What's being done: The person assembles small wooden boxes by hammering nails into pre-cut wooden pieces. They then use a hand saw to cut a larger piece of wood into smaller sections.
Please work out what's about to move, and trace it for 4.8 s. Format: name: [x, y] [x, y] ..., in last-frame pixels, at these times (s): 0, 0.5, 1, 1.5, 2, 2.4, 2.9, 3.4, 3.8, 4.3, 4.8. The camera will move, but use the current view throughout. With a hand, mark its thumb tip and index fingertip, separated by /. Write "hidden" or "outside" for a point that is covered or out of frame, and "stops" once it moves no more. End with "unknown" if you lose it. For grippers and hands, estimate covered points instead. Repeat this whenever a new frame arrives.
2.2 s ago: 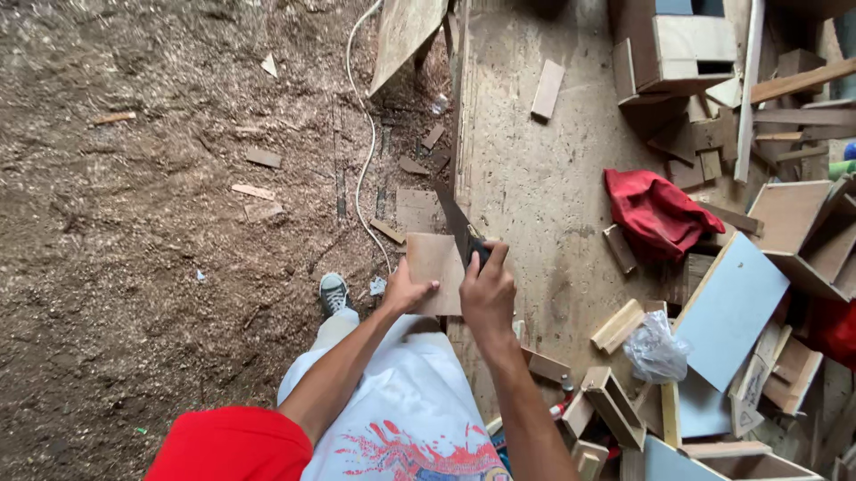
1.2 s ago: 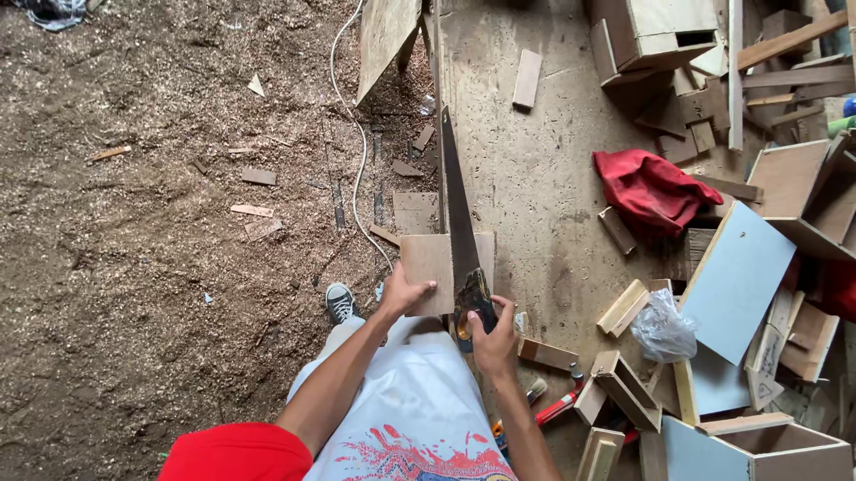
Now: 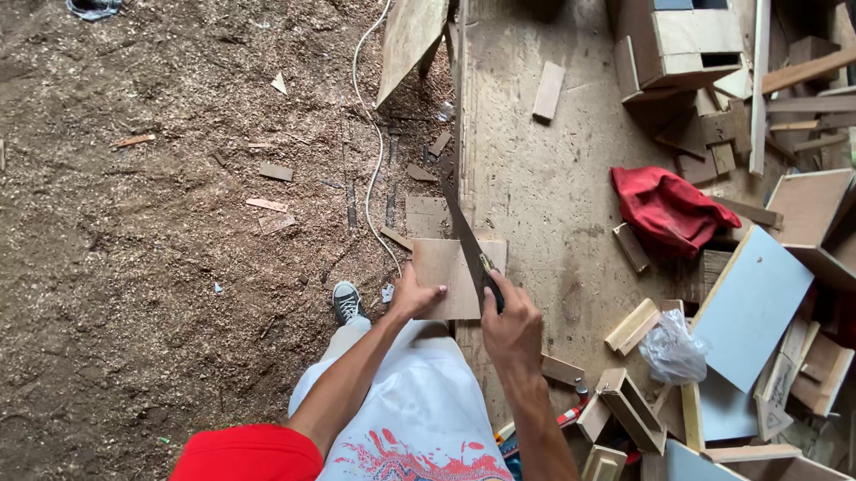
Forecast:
hand saw with black handle: [468, 243] [476, 244] [465, 239] [491, 248] [474, 221] [488, 243] [474, 235] [489, 243] [503, 272] [471, 233] [519, 279]
thin rectangular plywood piece: [456, 278] [453, 268] [447, 262] [473, 260] [477, 254] [474, 253] [470, 254] [467, 269] [468, 283] [471, 278] [475, 281]
right hand: [486, 290]/[492, 271] [500, 265]/[501, 252] [479, 275]/[493, 248] [514, 277]/[530, 265] [485, 234]/[499, 228] [510, 267]/[527, 257] [492, 261]/[505, 254] [509, 253]/[532, 235] [532, 276]/[553, 260] [481, 248]/[496, 237] [543, 290]/[565, 268]

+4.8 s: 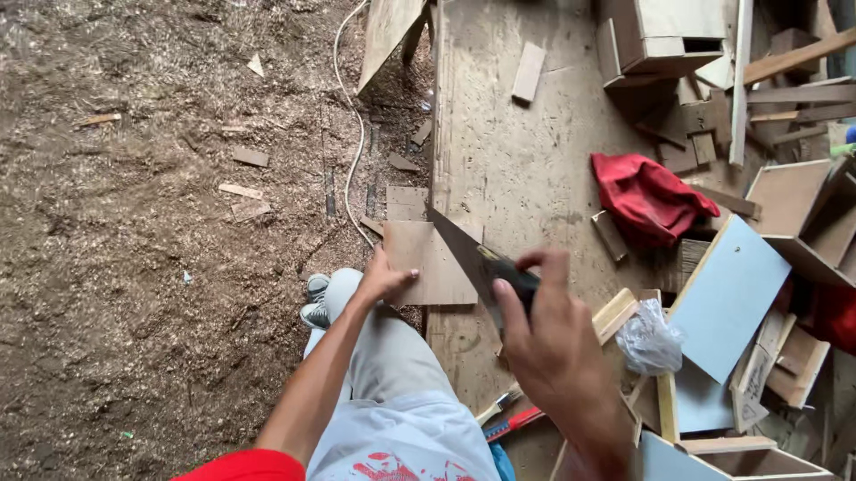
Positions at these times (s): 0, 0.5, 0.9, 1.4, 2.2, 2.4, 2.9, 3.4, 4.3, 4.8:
hand saw with black handle: [477, 263] [444, 205] [446, 215] stops
thin rectangular plywood piece: [432, 263] [432, 249] [442, 224] [442, 224] [442, 224] [442, 224] [442, 224] [442, 224] [442, 224] [423, 240]
left hand: [417, 267]/[389, 244] [419, 267]/[390, 246] [408, 259]/[380, 234] [482, 276]/[475, 261] [558, 342]/[540, 317] [550, 341]/[535, 317] [540, 324]/[531, 311] [425, 260]/[425, 250] [387, 261]/[383, 260] [423, 266]/[397, 244]
right hand: [500, 276]/[526, 255] [461, 230]/[475, 225] [468, 247]/[481, 241] [468, 248]/[484, 243] [466, 256]/[488, 248] [466, 256]/[487, 247] [467, 253]/[485, 244] stops

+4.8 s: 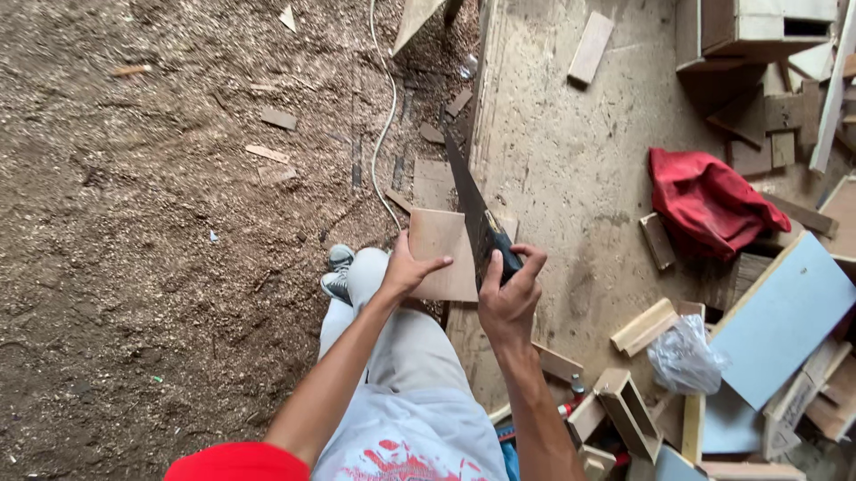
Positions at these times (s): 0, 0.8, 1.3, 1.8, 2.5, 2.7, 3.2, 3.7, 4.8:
hand saw with black handle: [476, 214] [484, 275] [456, 215] [536, 309] [471, 223] [467, 220] [462, 222] [463, 221] [470, 226]
thin rectangular plywood piece: [459, 257] [438, 254] [437, 260] [446, 251] [444, 258] stops
left hand: [447, 258]/[420, 232] [443, 253]/[424, 229] [445, 253]/[423, 232] [445, 245]/[423, 221] [445, 252]/[423, 227] [448, 252]/[424, 230] [452, 254]/[426, 224] [448, 239]/[427, 229] [431, 233]/[428, 227]
right hand: [497, 253]/[514, 248] [519, 316]/[552, 305] [471, 242]/[491, 237] [589, 360]/[629, 350] [513, 231]/[538, 226] [489, 253]/[508, 245] [487, 248]/[511, 241] [488, 250]/[510, 243] [500, 251]/[517, 244]

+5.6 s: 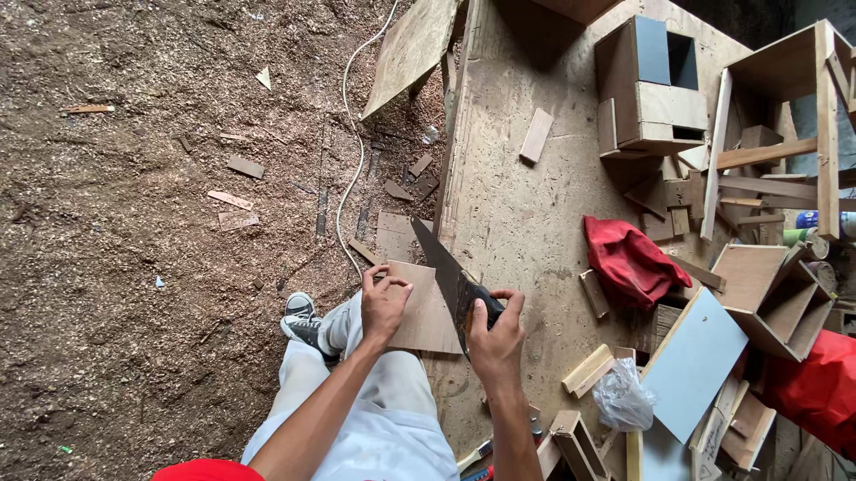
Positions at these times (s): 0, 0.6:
hand saw with black handle: [451, 277] [464, 299]
left hand: [411, 287]/[404, 287] [517, 268]/[496, 255]

